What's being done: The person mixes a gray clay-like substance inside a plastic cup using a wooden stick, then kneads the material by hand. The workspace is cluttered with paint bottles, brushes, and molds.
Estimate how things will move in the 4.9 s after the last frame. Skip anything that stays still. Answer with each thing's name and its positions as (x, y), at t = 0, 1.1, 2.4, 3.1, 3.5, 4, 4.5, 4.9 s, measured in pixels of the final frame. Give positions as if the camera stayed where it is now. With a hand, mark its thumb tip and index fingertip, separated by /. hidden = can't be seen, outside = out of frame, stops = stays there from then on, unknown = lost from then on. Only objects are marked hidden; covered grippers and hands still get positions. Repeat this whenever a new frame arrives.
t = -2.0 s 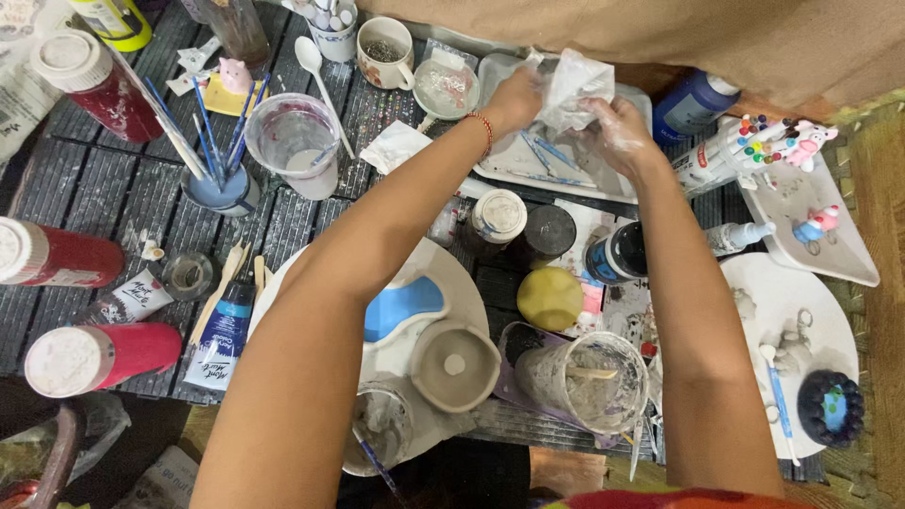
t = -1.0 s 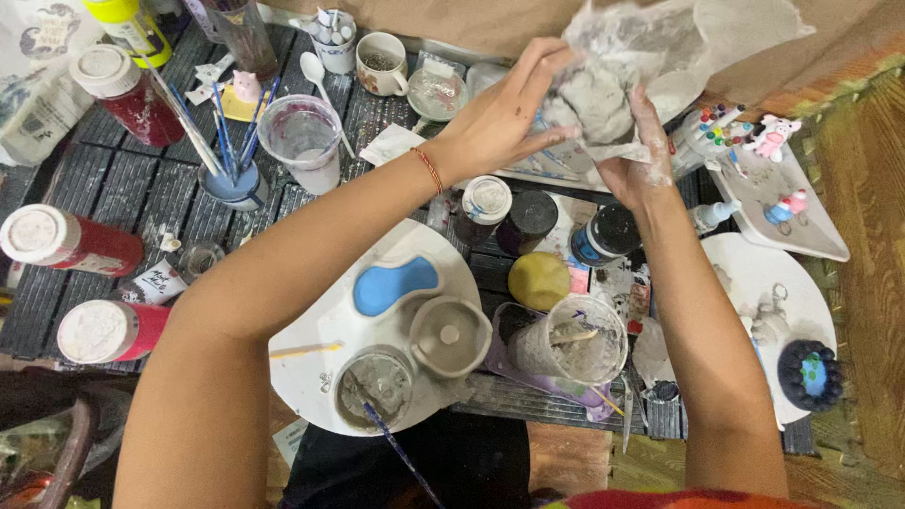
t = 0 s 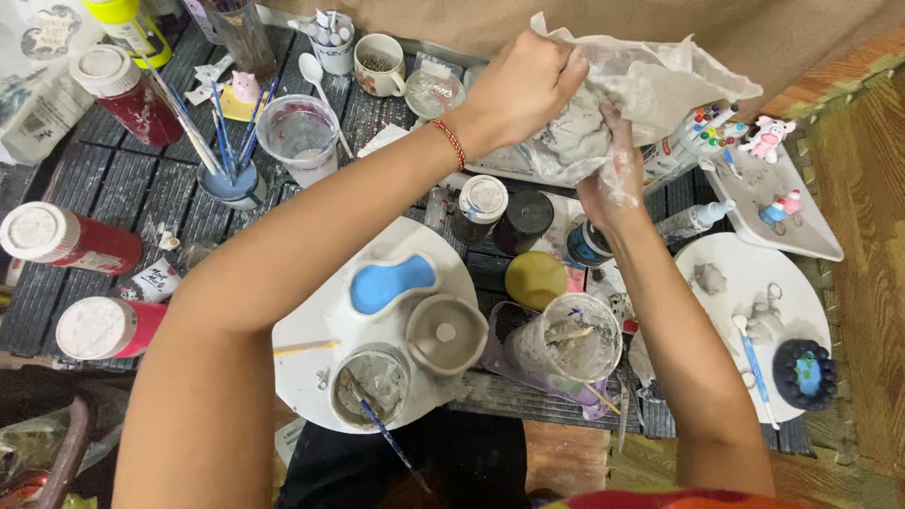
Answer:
thin plastic clay bag: (625, 96) (601, 62) (514, 67) (532, 85) (526, 128) stops
gray clay lump: hidden (508, 60) (498, 81) (526, 165) (561, 270) (603, 439) (621, 491) outside
left hand: (586, 56)/(562, 79) (512, 3)/(522, 57) (489, 113)/(488, 108) (532, 71)/(494, 110) (560, 195)/(578, 246) (573, 471)/(624, 409) (589, 505)/(604, 474) outside
right hand: (610, 107)/(587, 98) (600, 87)/(582, 77) (521, 71)/(533, 45) (560, 102)/(555, 72) (625, 310)/(642, 233) (600, 452)/(603, 420) (662, 479)/(620, 430) outside/(606, 422)

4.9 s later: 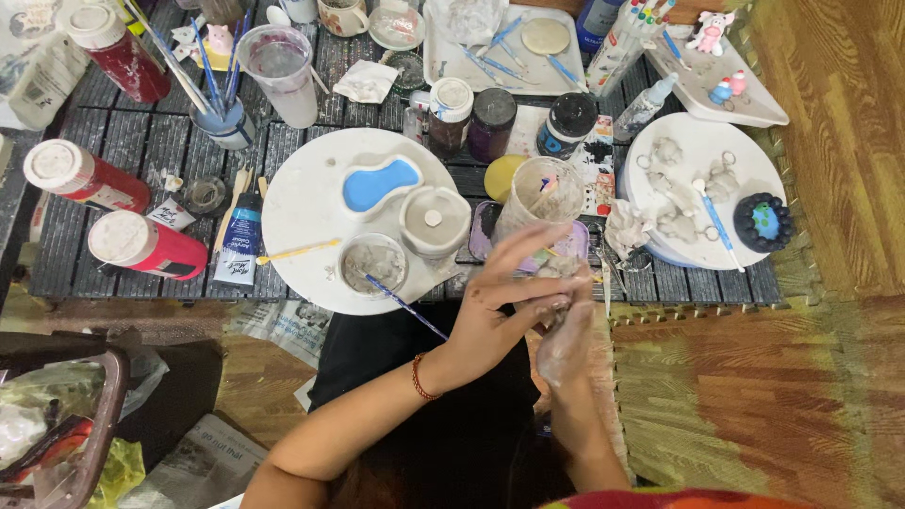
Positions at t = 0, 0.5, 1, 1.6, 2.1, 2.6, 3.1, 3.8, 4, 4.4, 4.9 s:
gray clay lump: (557, 300) (549, 304) (564, 327) (556, 320) (575, 337) (578, 320) (510, 289) (488, 275) (488, 275) (492, 275) (502, 269)
tall clay-smeared plastic cup: (542, 199) (542, 199) (542, 199) (542, 199) (542, 199) (542, 199) (542, 199) (537, 271) (533, 273) (543, 267) (553, 262)
flat wooden mixing stick: (544, 194) (544, 194) (544, 194) (544, 194) (544, 194) (544, 194) (544, 194) (541, 271) (543, 271) (549, 269) hidden
left hand: (560, 306)/(580, 277) (547, 324)/(565, 275) (561, 343)/(582, 272) (554, 334)/(546, 306) (571, 350)/(583, 310) (556, 317)/(577, 272) (515, 289)/(516, 275) (519, 279)/(493, 256) (517, 277)/(493, 259) (522, 279)/(498, 258) (520, 272)/(505, 251)
right hand: (597, 301)/(571, 255) (566, 316)/(563, 281) (577, 332)/(579, 313) (563, 334)/(563, 315) (575, 350)/(582, 332) (575, 322)/(566, 307) (574, 217)/(587, 195) (547, 276)/(557, 261) (554, 275)/(562, 261) (560, 275)/(565, 261) (578, 274)/(583, 275)

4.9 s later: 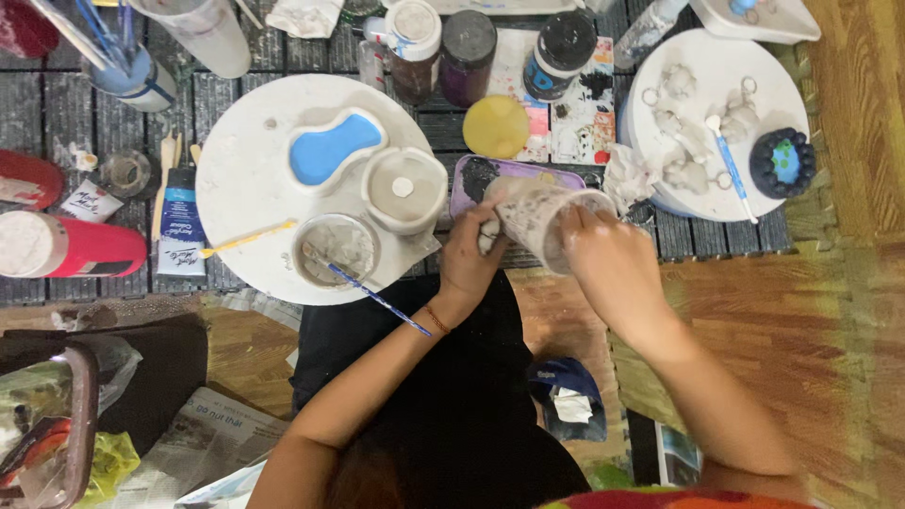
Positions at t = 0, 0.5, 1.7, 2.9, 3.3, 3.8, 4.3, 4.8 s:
gray clay lump: (488, 233) (493, 229) (526, 294) (539, 349) (539, 352) (538, 357) stops
tall clay-smeared plastic cup: (544, 222) (544, 215) (546, 163) stops
flat wooden mixing stick: hidden hidden (634, 287) (574, 347) (572, 352) (576, 359) (581, 366) (586, 370)
left hand: (508, 234)/(490, 212) (506, 233)/(497, 213) (508, 265)/(539, 269) (538, 308)/(551, 322) (539, 311)/(553, 327) (540, 315)/(552, 331) (542, 320)/(553, 337) (544, 318)/(556, 338)
right hand: (574, 239)/(579, 239) (561, 238)/(560, 226) (658, 304)/(650, 292) (590, 354)/(582, 340) (594, 363)/(586, 345) (607, 370)/(599, 358) (612, 374)/(599, 361) (619, 384)/(613, 370)

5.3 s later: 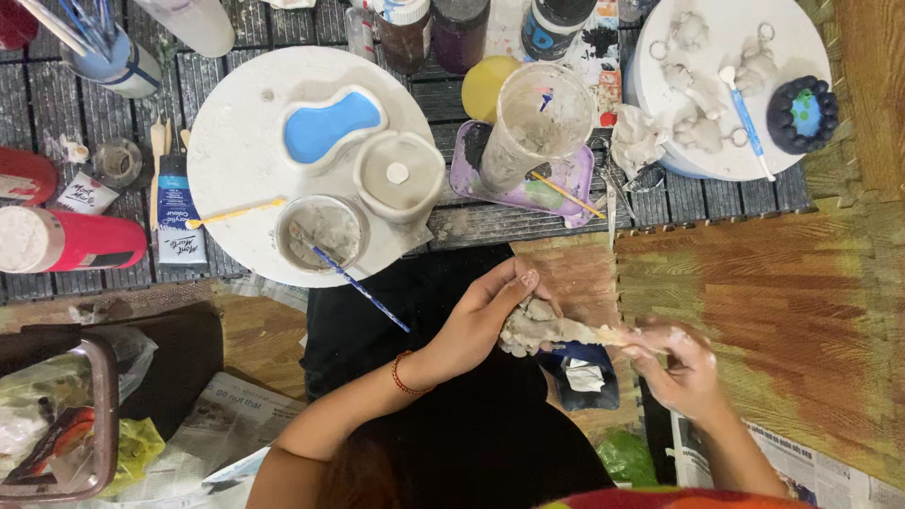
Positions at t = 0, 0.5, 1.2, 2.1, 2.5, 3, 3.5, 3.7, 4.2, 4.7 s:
gray clay lump: (529, 327) (532, 324) (529, 329) (523, 319) (534, 294) (536, 325) (523, 332) (524, 333) (521, 319) (526, 308)
flat wooden mixing stick: (594, 335) (574, 329) (570, 330) (598, 326) (589, 303) (553, 326) (564, 337) (574, 340) (602, 319) (608, 315)
left hand: (526, 276)/(542, 297) (533, 279)/(558, 301) (538, 289)/(548, 308) (529, 274)/(540, 295) (566, 337)/(554, 255) (530, 284)/(546, 297) (524, 283)/(537, 300) (527, 288)/(538, 304) (524, 285)/(527, 291) (531, 311)/(532, 284)
right hand: (634, 352)/(630, 336) (596, 342)/(597, 333) (595, 343)/(594, 331) (627, 341)/(621, 335) (620, 329)/(605, 333) (571, 319)/(573, 329) (584, 330)/(599, 342) (600, 335)/(621, 348) (639, 326)/(653, 343) (636, 316)/(636, 330)

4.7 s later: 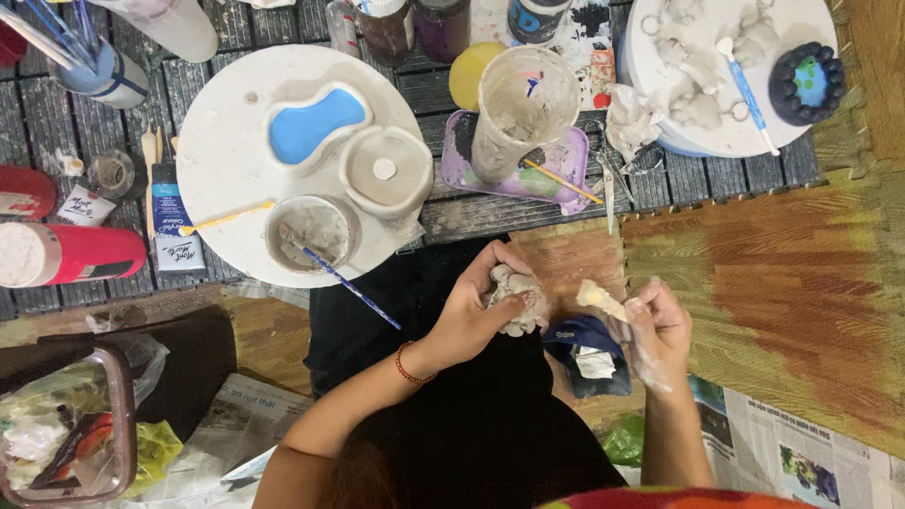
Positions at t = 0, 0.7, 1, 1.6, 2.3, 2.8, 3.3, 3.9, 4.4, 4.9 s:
gray clay lump: (518, 300) (545, 294) (550, 301) (544, 297) (531, 301) (526, 300) (523, 301) (537, 316) (533, 318) (541, 319)
flat wooden mixing stick: (605, 303) (663, 298) (646, 296) (623, 352) (651, 364) (666, 342) (664, 301) (677, 304) (680, 348) (686, 325)
left hand: (523, 302)/(523, 275) (542, 306)/(562, 261) (545, 313)/(567, 271) (550, 339)/(560, 254) (539, 327)/(547, 274) (530, 319)/(549, 280) (512, 306)/(538, 284) (541, 350)/(556, 294) (536, 342)/(543, 298) (540, 346)/(549, 298)
right hand: (634, 302)/(635, 317) (599, 325)/(607, 311) (535, 337)/(592, 290) (537, 329)/(577, 311) (534, 328)/(597, 328) (533, 343)/(598, 316) (549, 342)/(596, 306) (567, 320)/(594, 315) (560, 333)/(579, 318) (567, 336)/(592, 324)

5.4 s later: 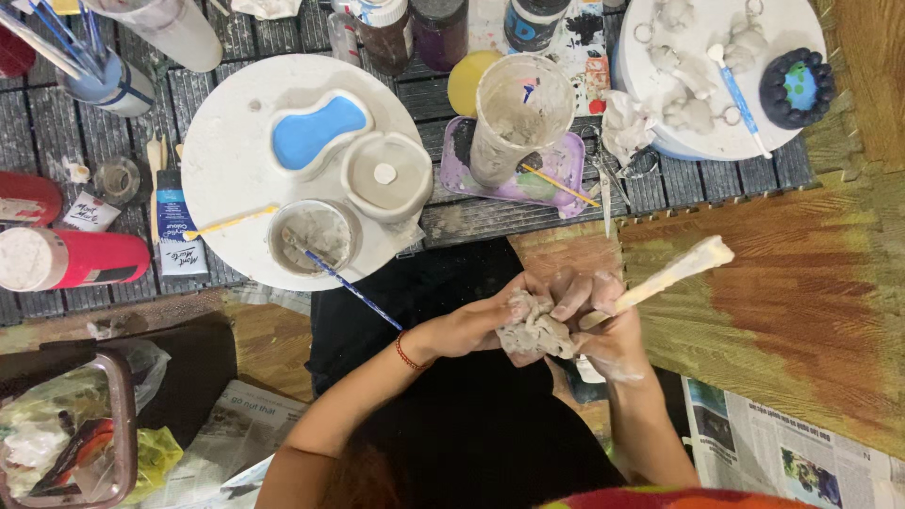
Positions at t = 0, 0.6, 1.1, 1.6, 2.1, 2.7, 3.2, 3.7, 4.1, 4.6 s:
gray clay lump: (534, 327) (553, 324) (571, 309) (563, 299) (562, 298) (536, 266) (547, 278) (539, 291) (519, 271) (536, 290)
flat wooden mixing stick: (660, 281) (668, 292) (668, 289) (663, 341) (683, 327) (633, 302) (605, 256) (625, 270) (618, 252) (610, 273)
left hand: (518, 307)/(548, 298) (534, 324)/(544, 292) (544, 333)/(569, 278) (537, 308)/(558, 270) (535, 306)/(559, 262) (529, 279)/(539, 233) (536, 307)/(536, 237) (541, 311)/(553, 267) (525, 278)/(530, 256) (537, 295)/(548, 280)
right hand: (559, 343)/(595, 320) (586, 343)/(598, 296) (570, 316)/(592, 312) (561, 307)/(588, 303) (572, 302)/(618, 318) (584, 284)/(610, 266) (559, 312)/(586, 274) (552, 325)/(593, 279) (575, 303)/(594, 287) (525, 341)/(546, 257)

